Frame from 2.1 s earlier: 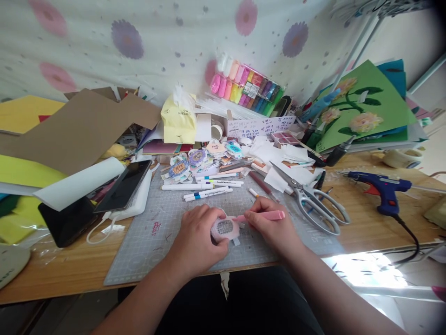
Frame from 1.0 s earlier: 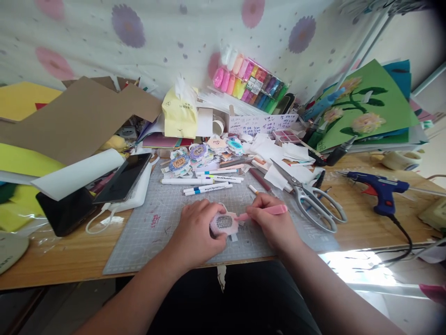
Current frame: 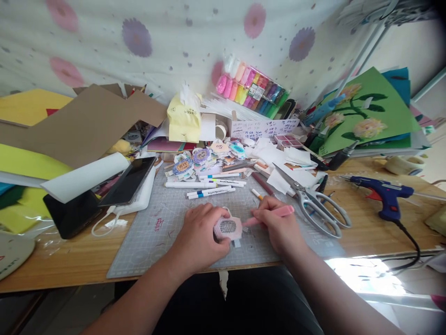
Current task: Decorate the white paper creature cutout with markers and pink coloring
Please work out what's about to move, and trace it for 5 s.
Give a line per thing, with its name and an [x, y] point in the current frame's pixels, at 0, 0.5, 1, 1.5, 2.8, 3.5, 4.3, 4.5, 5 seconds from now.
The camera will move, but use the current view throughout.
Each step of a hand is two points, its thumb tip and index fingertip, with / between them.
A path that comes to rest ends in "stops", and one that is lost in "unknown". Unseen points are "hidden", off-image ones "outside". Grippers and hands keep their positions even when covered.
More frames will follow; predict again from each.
pink marker: [269, 216] [269, 218] [275, 213] [270, 218] [259, 215] stops
left hand: [220, 237]/[229, 222] [221, 237]/[229, 222] [218, 234]/[217, 207] [227, 239]/[223, 219] [225, 244]/[226, 220] [228, 247]/[225, 216] [223, 242]/[227, 218] stops
right hand: [254, 211]/[263, 220] [255, 214]/[264, 222] [259, 207]/[269, 216] [252, 216]/[260, 222] [247, 212]/[256, 220] [247, 210]/[255, 218] [246, 212]/[255, 219] [247, 211]/[256, 219] [243, 212]/[250, 219]

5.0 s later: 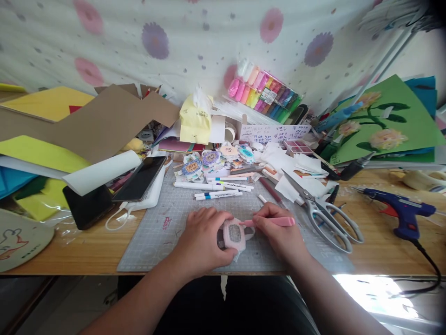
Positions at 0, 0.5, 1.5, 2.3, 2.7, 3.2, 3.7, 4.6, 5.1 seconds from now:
pink marker: [268, 222] [263, 224] [270, 224] [258, 233] [264, 234] [274, 227] [267, 220] stops
right hand: [250, 217]/[256, 225] [247, 219]/[254, 227] [253, 220]/[259, 228] [241, 230]/[249, 236] [248, 233]/[257, 241] [256, 219]/[264, 228] [253, 214]/[263, 223] [250, 212]/[258, 220] [250, 213]/[258, 221]

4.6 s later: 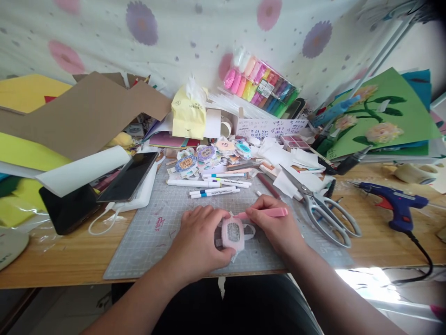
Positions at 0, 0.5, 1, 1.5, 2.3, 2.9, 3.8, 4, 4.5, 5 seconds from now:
pink and white paper creature cutout: [233, 234] [234, 234] [235, 235] [239, 238] [240, 239] [237, 240] [235, 239] [235, 239] [233, 236] [226, 228]
pink marker: [261, 214] [263, 215] [267, 212] [274, 213] [271, 215] [274, 216] [271, 220] [273, 220] [268, 220] [278, 214]
left hand: [226, 248]/[230, 223] [226, 247]/[232, 222] [226, 247]/[232, 222] [228, 251]/[229, 211] [234, 259]/[236, 224] [230, 254]/[236, 226] [227, 253]/[235, 228] [227, 253]/[235, 227] [227, 254]/[234, 227] [221, 235]/[207, 206]
right hand: [248, 210]/[257, 219] [249, 211]/[257, 219] [253, 208]/[264, 217] [261, 208]/[272, 218] [260, 209]/[271, 218] [261, 210]/[272, 220] [255, 214]/[266, 223] [257, 214]/[269, 223] [256, 212]/[269, 223] [269, 210]/[273, 216]

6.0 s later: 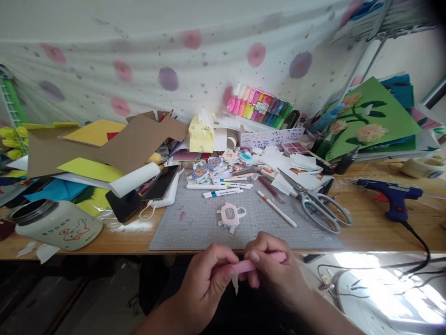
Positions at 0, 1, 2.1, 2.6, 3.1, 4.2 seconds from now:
pink marker: [256, 263] [254, 171] stops
left hand: [234, 269]/[238, 267] [223, 231]/[225, 213] [218, 225]/[220, 208] [216, 228]/[231, 213] [216, 220]/[224, 213] [217, 221]/[223, 216]
right hand: [251, 254]/[255, 268] [245, 225]/[240, 227] [278, 214]/[270, 209] [275, 215]/[268, 208] [280, 216]/[267, 206] [239, 175]/[239, 174]

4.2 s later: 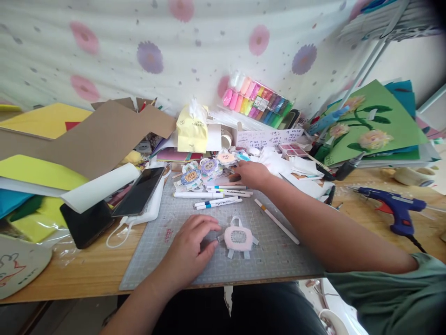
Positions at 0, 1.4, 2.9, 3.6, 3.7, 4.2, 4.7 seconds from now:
gray marker: [234, 175] [336, 276] [276, 260] stops
left hand: [213, 239]/[221, 233] [245, 300]/[224, 278] [229, 250]/[229, 237] stops
right hand: [237, 178]/[236, 177] [310, 261]/[308, 267] [254, 249]/[267, 262] [255, 248]/[268, 261] [255, 247]/[268, 260] stops

